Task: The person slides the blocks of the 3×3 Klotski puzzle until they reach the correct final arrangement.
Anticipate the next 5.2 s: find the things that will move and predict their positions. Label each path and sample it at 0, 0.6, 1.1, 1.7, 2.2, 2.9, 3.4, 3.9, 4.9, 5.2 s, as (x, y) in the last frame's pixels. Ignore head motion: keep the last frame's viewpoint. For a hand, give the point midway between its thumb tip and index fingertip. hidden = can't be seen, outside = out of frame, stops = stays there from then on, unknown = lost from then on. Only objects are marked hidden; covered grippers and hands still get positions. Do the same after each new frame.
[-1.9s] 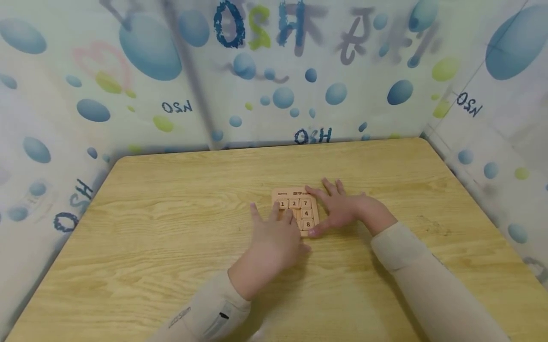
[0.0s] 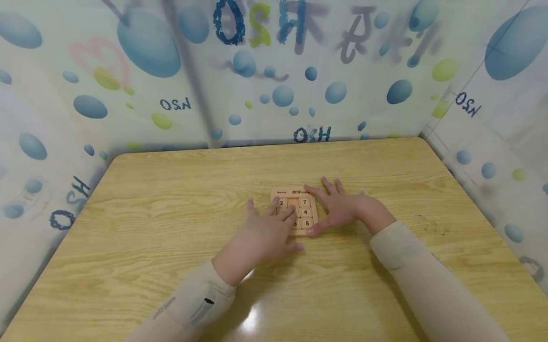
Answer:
wooden tile numbered 2: (281, 202) (281, 202) (281, 202) (281, 202) hidden hidden (281, 203) (291, 203) stops
wooden tile numbered 3: (294, 212) (293, 204) (293, 202) (293, 202) (293, 202) (294, 202) (304, 202) stops
wooden tile numbered 4: (306, 212) (306, 212) (293, 213) (293, 213) (293, 213) (293, 213) (293, 213) (293, 213) (292, 213) (284, 214)
wooden tile numbered 7: (305, 201) (305, 201) (305, 201) (305, 201) (305, 206) (306, 213) stops
left hand: (296, 228) (300, 226) (296, 232) (284, 223) unknown

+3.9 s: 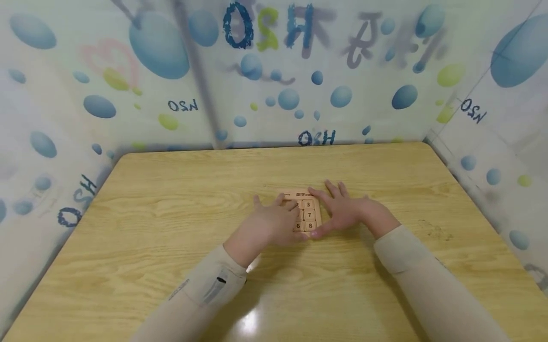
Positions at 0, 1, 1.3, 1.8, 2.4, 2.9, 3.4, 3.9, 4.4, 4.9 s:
wooden tile numbered 4: (298, 215) (297, 215) (288, 216) stops
wooden tile numbered 6: (298, 226) (298, 226) (298, 226) (298, 226) (298, 225) (300, 213) (309, 208) stops
wooden tile numbered 8: (310, 225) (310, 225) (310, 225) (310, 225) (310, 225) (310, 225) (310, 225) (310, 225) (311, 225) (298, 226)

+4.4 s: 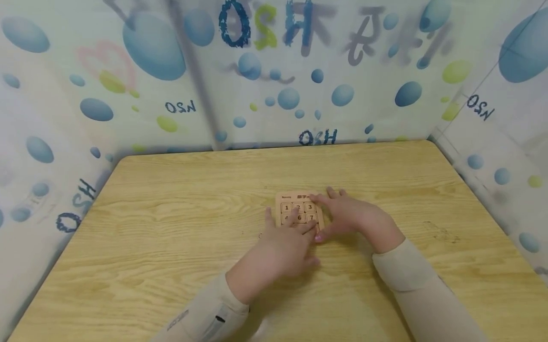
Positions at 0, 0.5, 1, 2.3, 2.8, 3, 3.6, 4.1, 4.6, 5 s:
wooden tile numbered 4: (286, 220) (286, 220) (286, 220) (286, 220) (286, 220) (286, 220) (287, 232) hidden hidden hidden
wooden tile numbered 5: hidden hidden hidden hidden (293, 232) (299, 231) (299, 231) (299, 231) (297, 220) (297, 220)
wooden tile numbered 7: (312, 218) (312, 218) (311, 231) stops
wooden tile numbered 8: (312, 228) (298, 229) hidden (297, 220) (297, 220) (297, 220) (297, 220) (286, 220) stops
left hand: (315, 245) (307, 242) (313, 244) (294, 245) (298, 250) (299, 243) (297, 252) (293, 242) (300, 243) (288, 244)

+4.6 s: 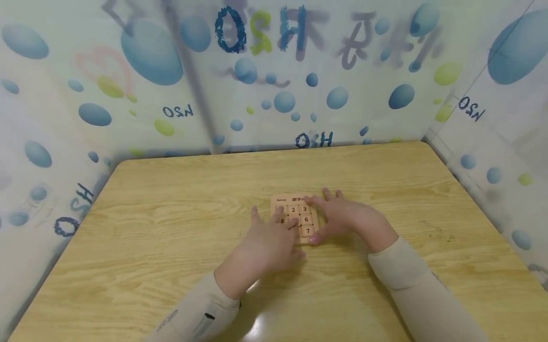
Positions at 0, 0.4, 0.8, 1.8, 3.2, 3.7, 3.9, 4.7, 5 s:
wooden tile numbered 8: (282, 220) (282, 220) (282, 224) (282, 232) (281, 227) (281, 221) stops
left hand: (297, 243) (285, 245) (296, 247) (286, 254) (284, 250) (293, 248) unknown

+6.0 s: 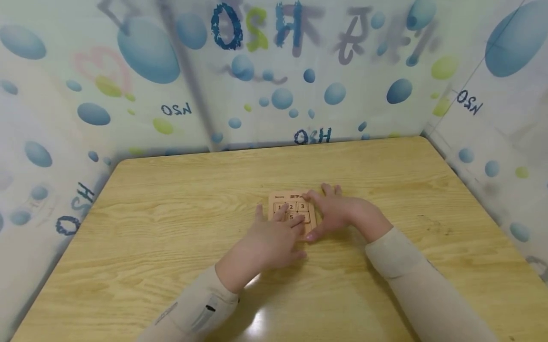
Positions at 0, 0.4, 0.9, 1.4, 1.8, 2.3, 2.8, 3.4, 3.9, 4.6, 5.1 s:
wooden tile numbered 5: (292, 217) (292, 218) (302, 217) (304, 217) (304, 217) (304, 217) (304, 217) (304, 217) (304, 217) (291, 217) (291, 217)
wooden tile numbered 7: hidden hidden hidden (292, 228) (292, 228) (291, 229) (286, 229) (280, 229) stops
wooden tile numbered 8: hidden hidden hidden (291, 217) (292, 218) (292, 218) (291, 217) (291, 228) stops
left hand: (303, 241) (299, 237) (288, 230) (278, 233) (274, 241) (284, 243) (283, 233) (285, 245) (281, 233) (280, 234) (267, 234)

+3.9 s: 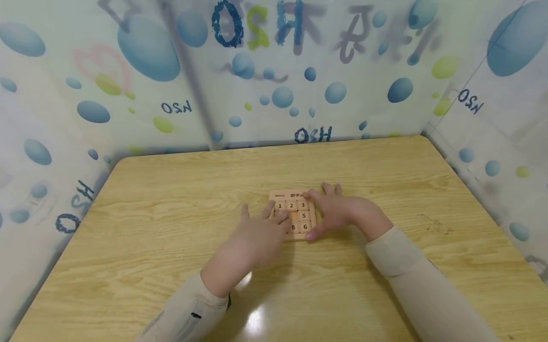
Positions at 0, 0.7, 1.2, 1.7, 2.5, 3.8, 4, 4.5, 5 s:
wooden tile numbered 5: (304, 216) (292, 216) (292, 216) (303, 215) stops
wooden tile numbered 6: (305, 226) (305, 226) (305, 226) (305, 226) (305, 226) (304, 227) (303, 227) (291, 225) (294, 228)
left hand: (282, 232) (281, 232) (268, 232) (279, 233) (274, 232) (296, 241) (301, 241) (289, 241) (289, 242)

